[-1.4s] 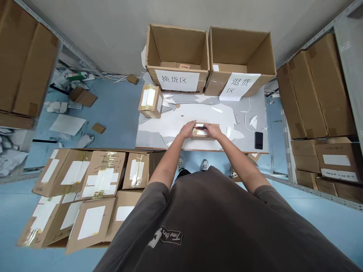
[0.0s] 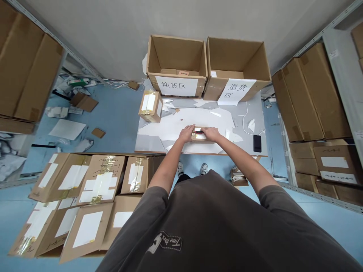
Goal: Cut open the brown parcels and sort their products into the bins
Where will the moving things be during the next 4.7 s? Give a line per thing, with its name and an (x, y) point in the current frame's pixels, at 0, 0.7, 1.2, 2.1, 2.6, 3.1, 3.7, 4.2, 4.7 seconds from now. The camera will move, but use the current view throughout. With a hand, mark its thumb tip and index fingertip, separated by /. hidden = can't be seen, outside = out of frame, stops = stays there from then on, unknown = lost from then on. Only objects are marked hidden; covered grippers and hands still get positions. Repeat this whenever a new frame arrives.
right hand: (203, 133)/(201, 132) (204, 134)/(201, 133) (206, 135)/(203, 133) (206, 135)/(204, 133) (208, 136)/(205, 134) (210, 139)/(205, 134) (208, 136)/(205, 134) stops

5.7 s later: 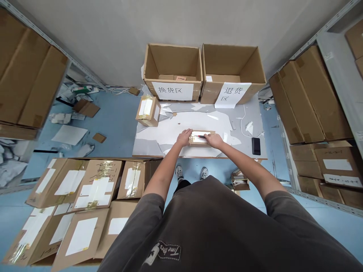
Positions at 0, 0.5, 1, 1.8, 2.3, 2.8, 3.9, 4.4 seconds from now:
red and black utility knife: (203, 137) (200, 139) (203, 139) (210, 140) (220, 141) (228, 142) (224, 143) (220, 142)
left hand: (191, 146)/(194, 129) (192, 146)/(194, 129) (191, 146)/(194, 130) (189, 145)/(193, 129) (190, 146)/(193, 129) (189, 146)/(193, 130) (207, 143)/(209, 138) (203, 144)/(205, 133)
right hand: (205, 139)/(205, 137) (204, 140)/(202, 138) (208, 141)/(205, 138) (215, 142)/(212, 139) (224, 143)/(221, 140) (231, 146)/(230, 143) (224, 143)/(222, 145) (220, 144)/(218, 142)

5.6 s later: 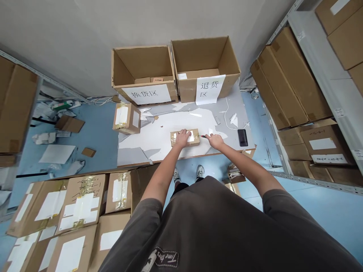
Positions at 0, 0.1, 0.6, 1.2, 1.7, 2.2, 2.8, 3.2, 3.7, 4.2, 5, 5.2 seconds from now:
red and black utility knife: (206, 137) (206, 136) (217, 141) (207, 139) (205, 142) (204, 143) (202, 145) (203, 144) (202, 139) (202, 137) (207, 142) (206, 143)
right hand: (210, 139)/(206, 136) (211, 139)/(207, 136) (217, 142)/(216, 140) (207, 142)/(206, 141) (204, 143)/(204, 143) (203, 144)/(203, 144) (200, 144)/(202, 145) (201, 143)/(202, 146) (204, 141)/(202, 141) (204, 138)/(202, 137) (203, 143)/(205, 144) (203, 144)/(204, 145)

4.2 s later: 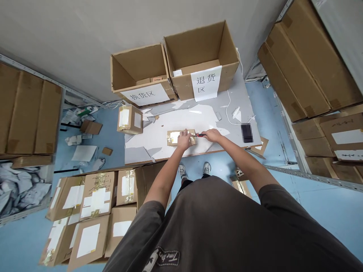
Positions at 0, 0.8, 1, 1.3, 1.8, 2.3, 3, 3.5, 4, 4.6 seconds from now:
red and black utility knife: (201, 135) (205, 140) (204, 141) (204, 143) (207, 144) (202, 143) (200, 141) (201, 139) stops
left hand: (192, 145)/(191, 136) (192, 145)/(191, 136) (192, 145)/(192, 136) (193, 145)/(191, 136) (191, 137)/(191, 131) stops
right hand: (203, 136)/(201, 135) (200, 141)/(203, 142) (201, 142)/(203, 143) (201, 144)/(203, 145) (203, 144)/(205, 144) (200, 142)/(202, 143) (202, 141)/(201, 142) (201, 142)/(201, 139) stops

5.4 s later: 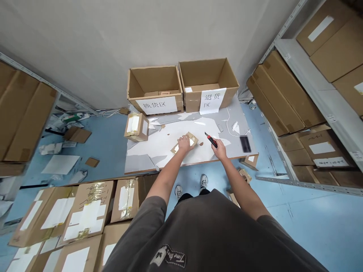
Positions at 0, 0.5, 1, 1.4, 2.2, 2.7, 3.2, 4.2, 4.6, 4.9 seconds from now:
red and black utility knife: (212, 140) (207, 141) (205, 142) (206, 140) (204, 146) (203, 145) (205, 149) (209, 148) (205, 147) (204, 146)
left hand: (193, 147)/(187, 136) (186, 140)/(178, 132) (185, 155)/(196, 147) (190, 153)/(190, 139) (192, 152)/(193, 144) (192, 152)/(193, 144) (191, 151)/(193, 144) (190, 147)/(193, 142) (188, 143)/(190, 140) (188, 154)/(190, 146)
right hand: (213, 145)/(211, 139) (207, 145)/(206, 139) (205, 145)/(204, 140) (206, 143)/(205, 141) (203, 147)/(206, 147) (204, 146)/(205, 147) (203, 148)/(205, 150) (208, 145)/(209, 148) (201, 149)/(205, 149) (200, 147)/(204, 148)

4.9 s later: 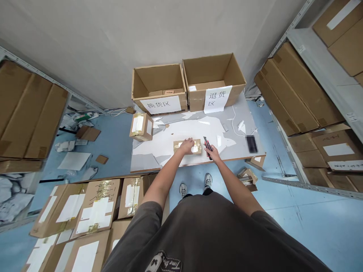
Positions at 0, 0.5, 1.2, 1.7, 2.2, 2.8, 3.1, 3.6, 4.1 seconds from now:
red and black utility knife: (208, 147) (206, 143) (207, 146) (211, 149) (208, 146) (209, 142) (211, 141) (215, 141) (219, 141)
left hand: (192, 154)/(194, 146) (191, 153)/(194, 149) (193, 148)/(193, 143) (192, 144)/(193, 141) (191, 144)/(194, 141) (191, 144)/(193, 141) (191, 142)/(192, 140) (191, 143)/(193, 140) (187, 144)/(188, 143)
right hand: (204, 148)/(208, 149) (202, 145)/(207, 145) (205, 145)/(206, 147) (209, 150)/(209, 148) (208, 148)/(207, 144) (208, 144)/(207, 142) (211, 142)/(211, 141) (215, 139)/(217, 142) (219, 140)/(221, 142)

